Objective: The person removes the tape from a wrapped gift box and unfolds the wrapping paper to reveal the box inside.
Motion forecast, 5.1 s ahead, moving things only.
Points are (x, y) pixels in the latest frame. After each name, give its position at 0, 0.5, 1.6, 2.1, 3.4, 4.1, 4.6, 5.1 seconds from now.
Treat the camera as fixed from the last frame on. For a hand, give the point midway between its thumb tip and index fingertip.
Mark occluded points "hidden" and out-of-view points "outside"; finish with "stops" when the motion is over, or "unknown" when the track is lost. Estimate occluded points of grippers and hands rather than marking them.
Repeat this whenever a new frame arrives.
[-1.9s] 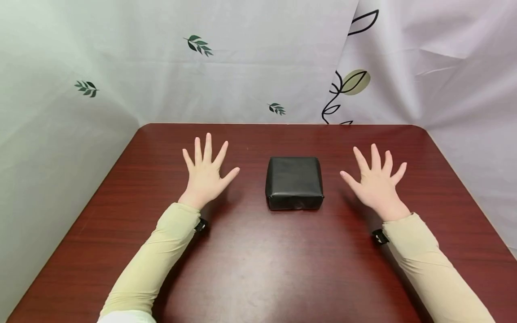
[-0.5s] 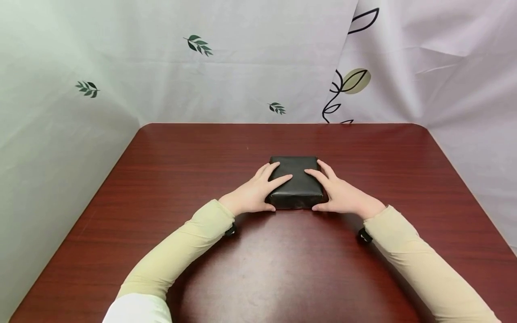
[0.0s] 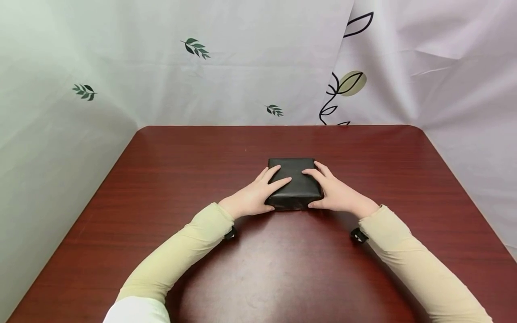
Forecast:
gift box wrapped in black paper: (293, 183) (294, 183) (294, 167) (295, 166) (288, 176) stops
left hand: (278, 195) (279, 194) (265, 149) (266, 156) (262, 169) (279, 164) (289, 172) (289, 174)
right hand: (304, 190) (305, 189) (314, 160) (313, 149) (303, 166) (308, 156) (299, 168) (299, 168)

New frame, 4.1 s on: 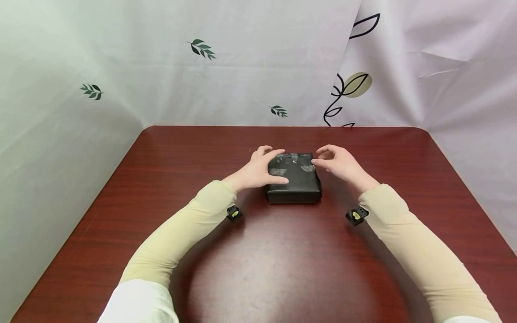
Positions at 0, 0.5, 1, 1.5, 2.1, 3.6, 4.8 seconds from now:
left hand: (283, 165) (293, 173) (293, 175) stops
right hand: (312, 157) (303, 169) (303, 169) (304, 167) (305, 167) (306, 169) (327, 163)

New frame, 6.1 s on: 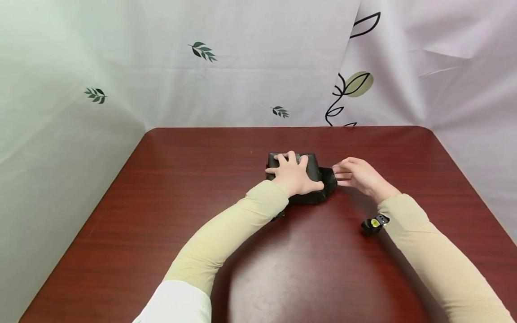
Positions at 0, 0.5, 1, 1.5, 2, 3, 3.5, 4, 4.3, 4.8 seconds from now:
left hand: (311, 170) (311, 170) (308, 170) (295, 174) (283, 170) (281, 180) stops
right hand: (337, 167) (342, 161) (314, 160) (310, 157) (312, 166) (306, 184) (299, 175) (298, 175) (298, 173) (303, 168)

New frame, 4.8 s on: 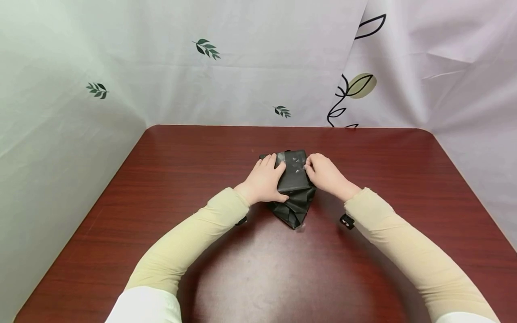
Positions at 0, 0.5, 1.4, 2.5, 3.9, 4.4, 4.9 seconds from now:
right hand: (305, 169) (309, 167) (317, 171) (321, 156) (311, 185) (311, 184) (291, 175)

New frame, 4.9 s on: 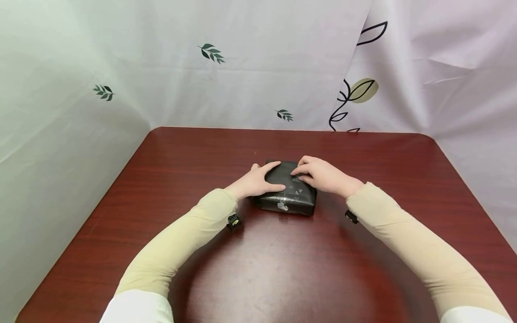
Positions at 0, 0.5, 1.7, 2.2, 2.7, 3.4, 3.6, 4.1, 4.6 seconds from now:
right hand: (293, 178) (294, 180) (302, 179) (317, 179) (323, 181) (338, 187) (342, 186) (330, 179) (314, 170)

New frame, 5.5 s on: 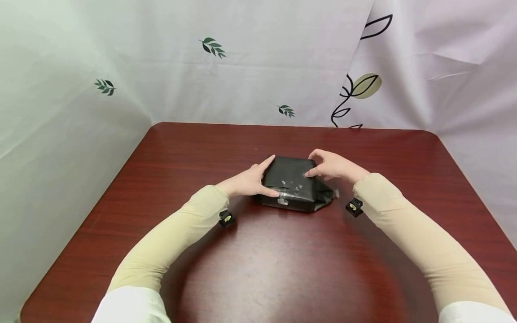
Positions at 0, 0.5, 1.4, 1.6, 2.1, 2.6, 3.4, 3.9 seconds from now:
right hand: (305, 168) (309, 172) (305, 172) (304, 176) (303, 179) (300, 181) (311, 160) (316, 135)

